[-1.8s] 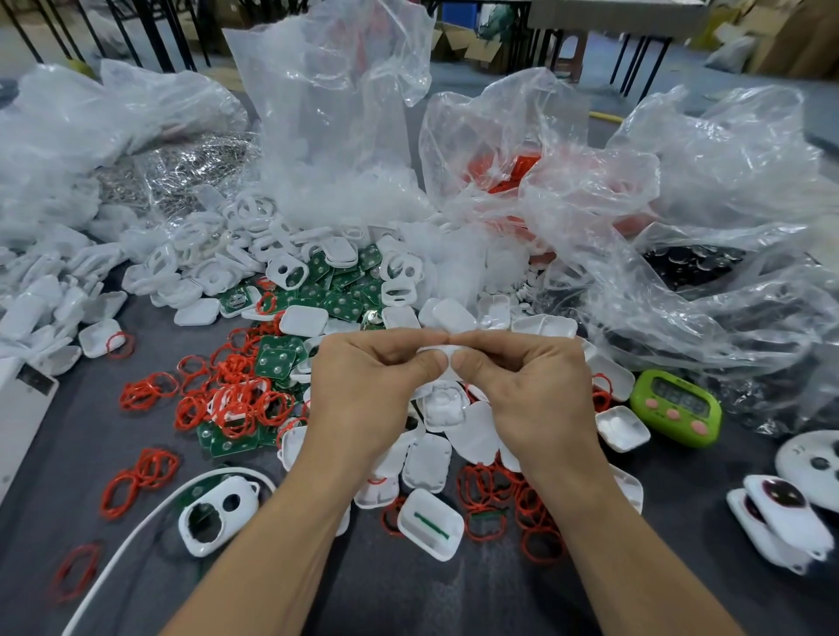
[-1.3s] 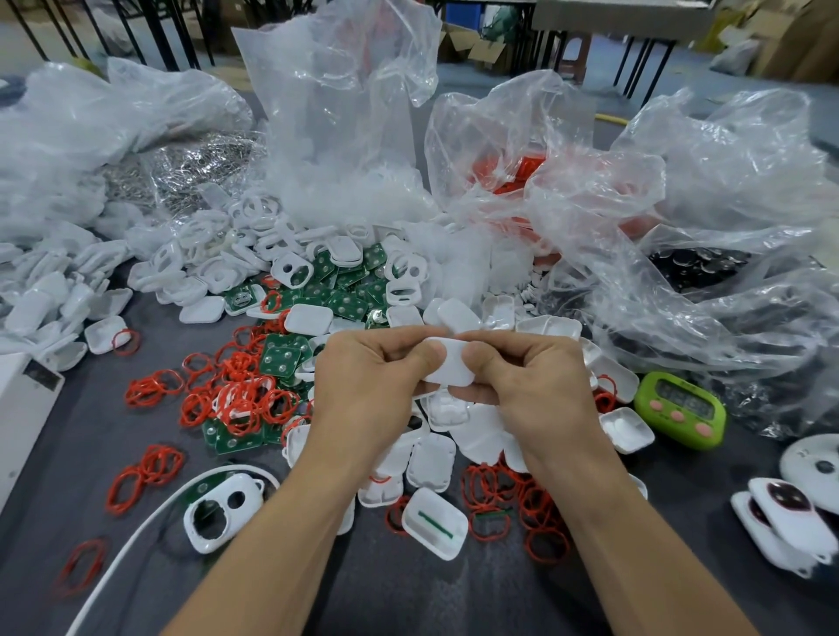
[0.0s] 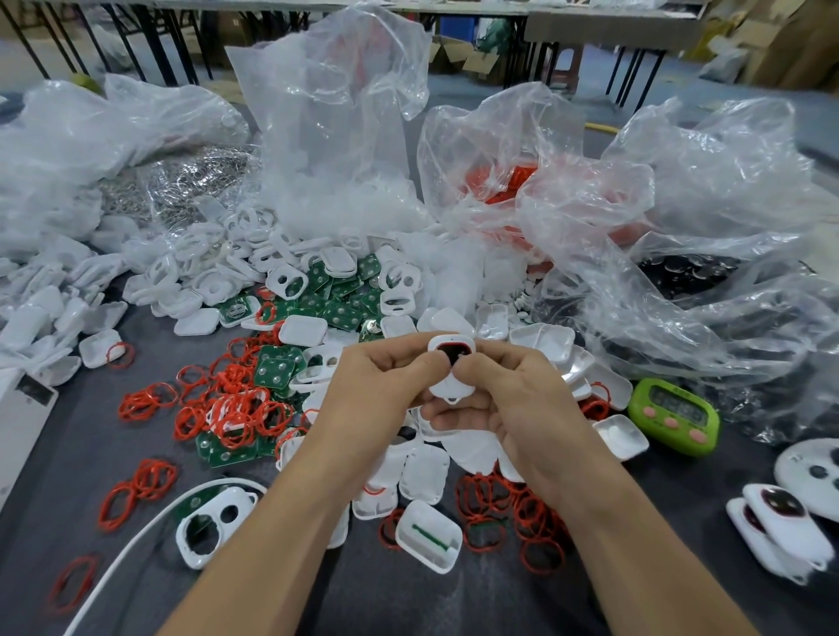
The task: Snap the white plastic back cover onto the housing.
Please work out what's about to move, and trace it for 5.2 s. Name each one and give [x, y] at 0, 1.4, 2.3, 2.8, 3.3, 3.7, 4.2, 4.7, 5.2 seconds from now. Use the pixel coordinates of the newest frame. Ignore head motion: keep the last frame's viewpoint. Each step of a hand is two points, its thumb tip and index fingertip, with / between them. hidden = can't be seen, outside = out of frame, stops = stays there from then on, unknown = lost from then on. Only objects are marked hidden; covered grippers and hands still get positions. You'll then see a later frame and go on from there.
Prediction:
left hand: [457, 355]/[468, 336] [452, 354]/[474, 337] [448, 361]/[469, 347] [446, 359]/[464, 347] [443, 355]/[463, 340] [452, 358]/[472, 342] [449, 351]/[454, 344] [440, 335]/[454, 350] [439, 346]/[454, 347]
right hand: [448, 362]/[425, 350] [452, 368]/[427, 366] [443, 387]/[416, 363] [439, 387]/[406, 361] [442, 391]/[413, 361] [447, 385]/[420, 360] [457, 378]/[434, 361] [445, 391]/[429, 370] [449, 346]/[453, 357]

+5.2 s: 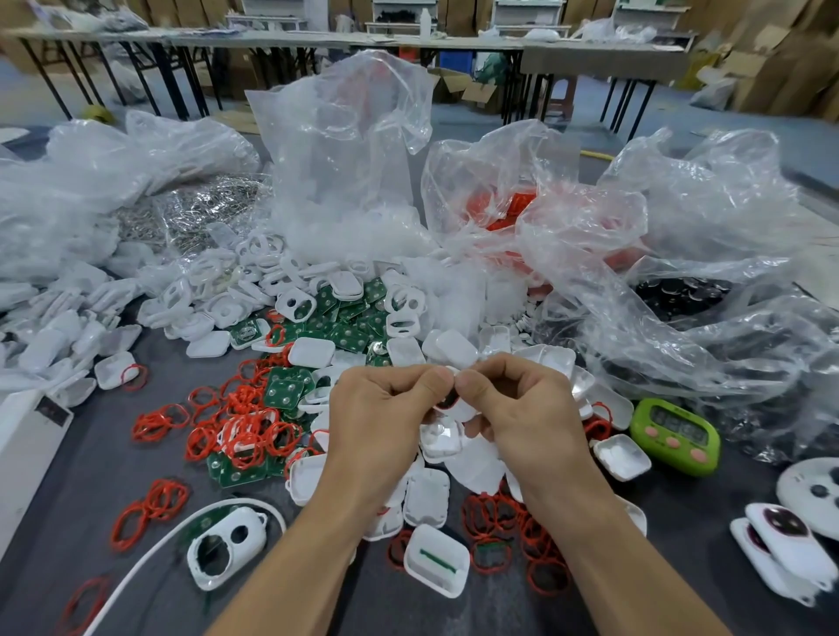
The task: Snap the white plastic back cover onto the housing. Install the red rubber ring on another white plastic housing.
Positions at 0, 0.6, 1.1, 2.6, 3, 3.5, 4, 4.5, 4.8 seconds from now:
white plastic device with red-rimmed black face and back cover: [456, 396] [463, 395] [451, 397] [768, 564] [756, 592] [764, 608] stops
white plastic housing with two holes: [402, 324] [402, 324] [402, 324] [402, 324] [402, 324] [402, 324] [402, 324] [399, 330] [406, 340]
left hand: [443, 368]/[458, 368] [447, 374]/[467, 362] [455, 408]/[467, 368] [720, 543]/[790, 492] [718, 515]/[773, 474] [536, 407]/[561, 377] [401, 356]/[382, 301] [390, 367]/[419, 352] [370, 377]/[418, 344]
right hand: [453, 368]/[457, 378] [458, 359]/[459, 384] [455, 375]/[457, 394] [790, 606]/outside [768, 633]/outside [627, 450]/[612, 427] [475, 344]/[453, 303] [426, 332]/[397, 319] [421, 339]/[407, 326]

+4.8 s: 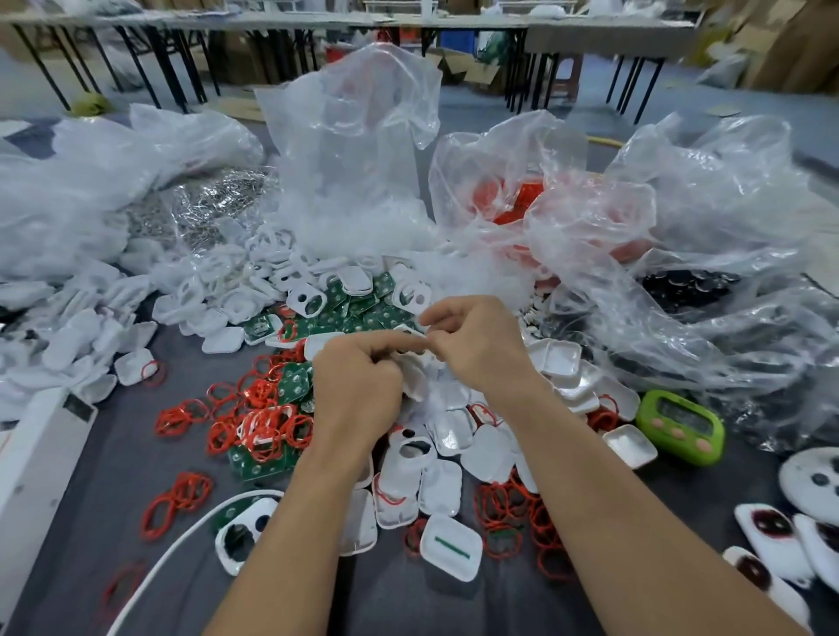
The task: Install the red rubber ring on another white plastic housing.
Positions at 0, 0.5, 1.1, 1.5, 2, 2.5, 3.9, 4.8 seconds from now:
white plastic housing with two holes: [417, 336] [468, 370] [449, 364] [413, 354] [432, 367] [471, 384] [489, 370] [479, 365]
red rubber ring: [482, 414] [482, 414] [482, 414] [482, 414] [485, 382] [474, 378] [497, 361] [492, 362]
left hand: [383, 373]/[430, 341] [452, 342]/[487, 333] [431, 323]/[490, 347] [400, 308]/[448, 332] [434, 314]/[459, 356] [491, 333]/[486, 361] [478, 371]/[478, 345] [491, 387]/[499, 330]
right hand: [432, 334]/[418, 321] [489, 378]/[491, 364] [499, 362]/[499, 359] [482, 415]/[490, 412] [493, 372]/[492, 372] [470, 373]/[465, 377] [491, 366]/[493, 357] [500, 361]/[491, 343]

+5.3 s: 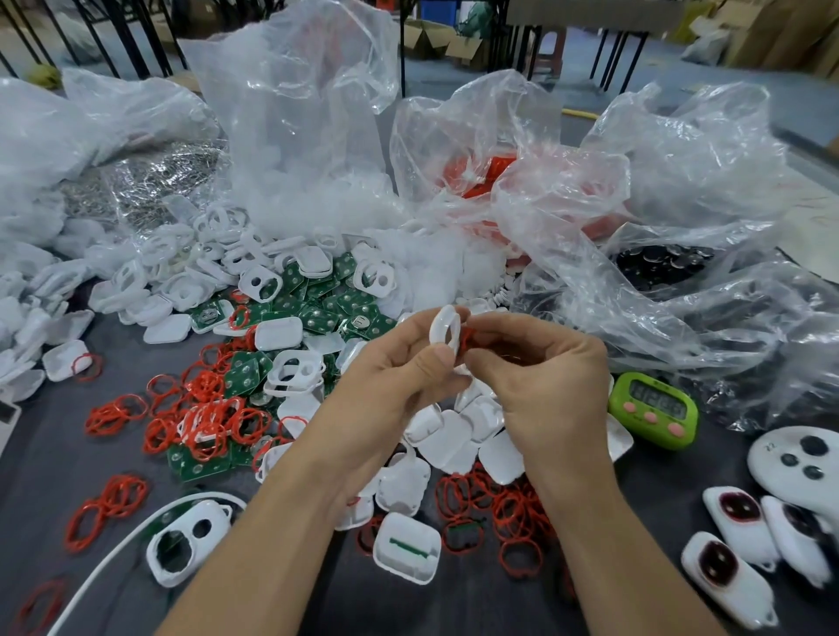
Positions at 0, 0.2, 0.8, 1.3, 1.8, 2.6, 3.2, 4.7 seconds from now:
white plastic housing with two holes: [444, 333] [444, 339] [435, 334] [453, 345] [453, 360] [448, 355] [437, 355] [441, 356]
red rubber ring: [464, 341] [460, 343] [483, 324] [466, 342] [465, 359] [455, 352] [453, 363] [453, 355]
left hand: [453, 345]/[470, 315] [450, 339]/[474, 318] [449, 355]/[451, 309] [468, 378]/[458, 314] [468, 394]/[456, 330] [466, 373]/[465, 317] [449, 378]/[448, 327] [452, 382]/[452, 324]
right hand: [463, 350]/[467, 322] [459, 340]/[462, 322] [469, 342]/[497, 290] [463, 365]/[463, 322] [461, 385]/[461, 333] [451, 353]/[461, 334] [456, 359]/[461, 344] [443, 360]/[444, 338]

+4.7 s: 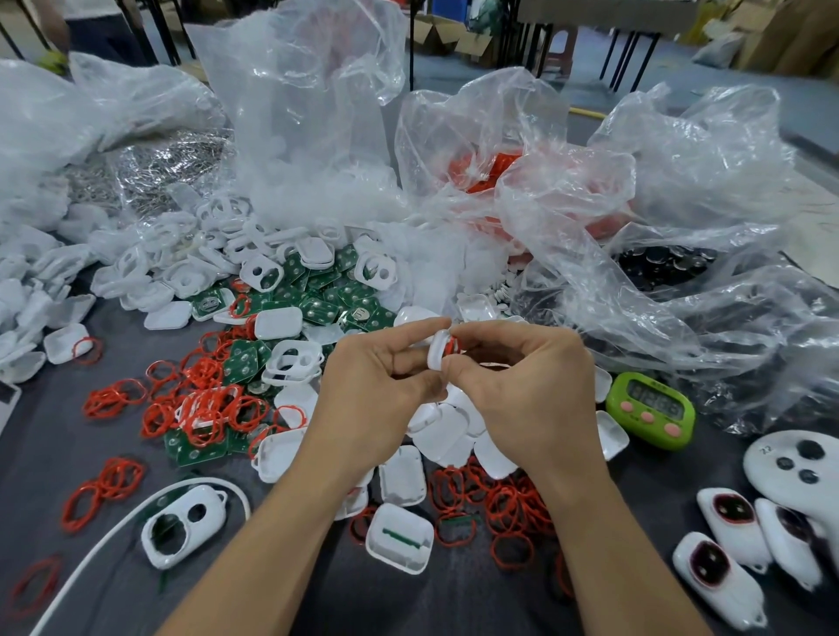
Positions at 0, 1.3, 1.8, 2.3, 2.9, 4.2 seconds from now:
white plastic housing with two holes: [439, 350] [449, 359] [441, 345] [438, 348] [432, 347] [441, 374]
left hand: [449, 376]/[451, 319] [439, 375]/[474, 315] [438, 375]/[447, 317] [435, 375]/[449, 318] [438, 375]/[448, 320] [431, 362]/[452, 341]
right hand: [441, 353]/[442, 332] [447, 372]/[463, 337] [444, 362]/[452, 332] [440, 358]/[444, 334] [441, 357]/[435, 335] [440, 369]/[450, 354]

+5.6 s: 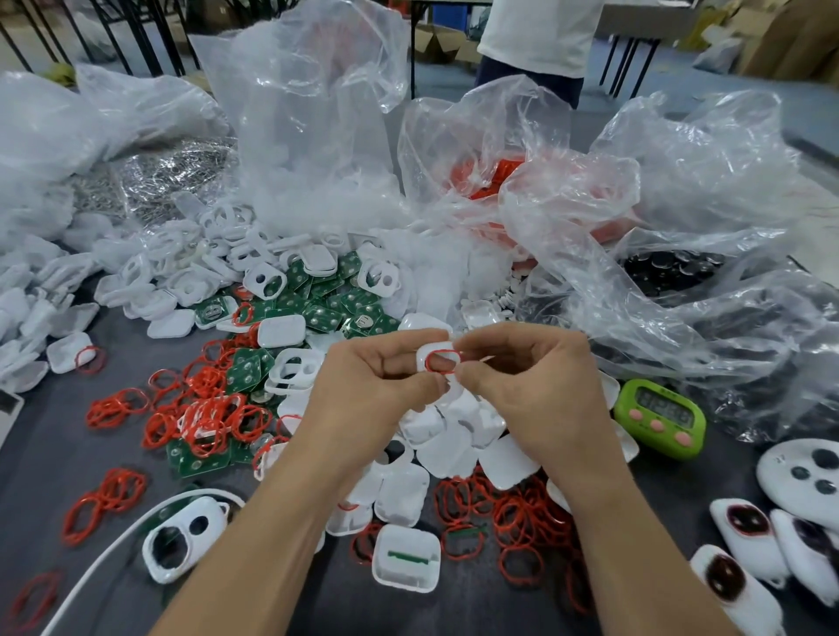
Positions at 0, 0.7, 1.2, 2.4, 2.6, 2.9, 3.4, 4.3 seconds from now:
left hand: [442, 382]/[451, 335] [431, 382]/[445, 344] [425, 368]/[433, 334] [425, 377]/[441, 355] [431, 374]/[446, 347] [431, 376]/[442, 354] [448, 376]/[458, 342] [439, 355]/[449, 327]
right hand: [455, 365]/[458, 345] [436, 371]/[443, 355] [433, 364]/[440, 352] [442, 371]/[438, 350] [444, 367]/[438, 346] [446, 366]/[433, 347] [464, 383]/[447, 349] [447, 353]/[450, 348]

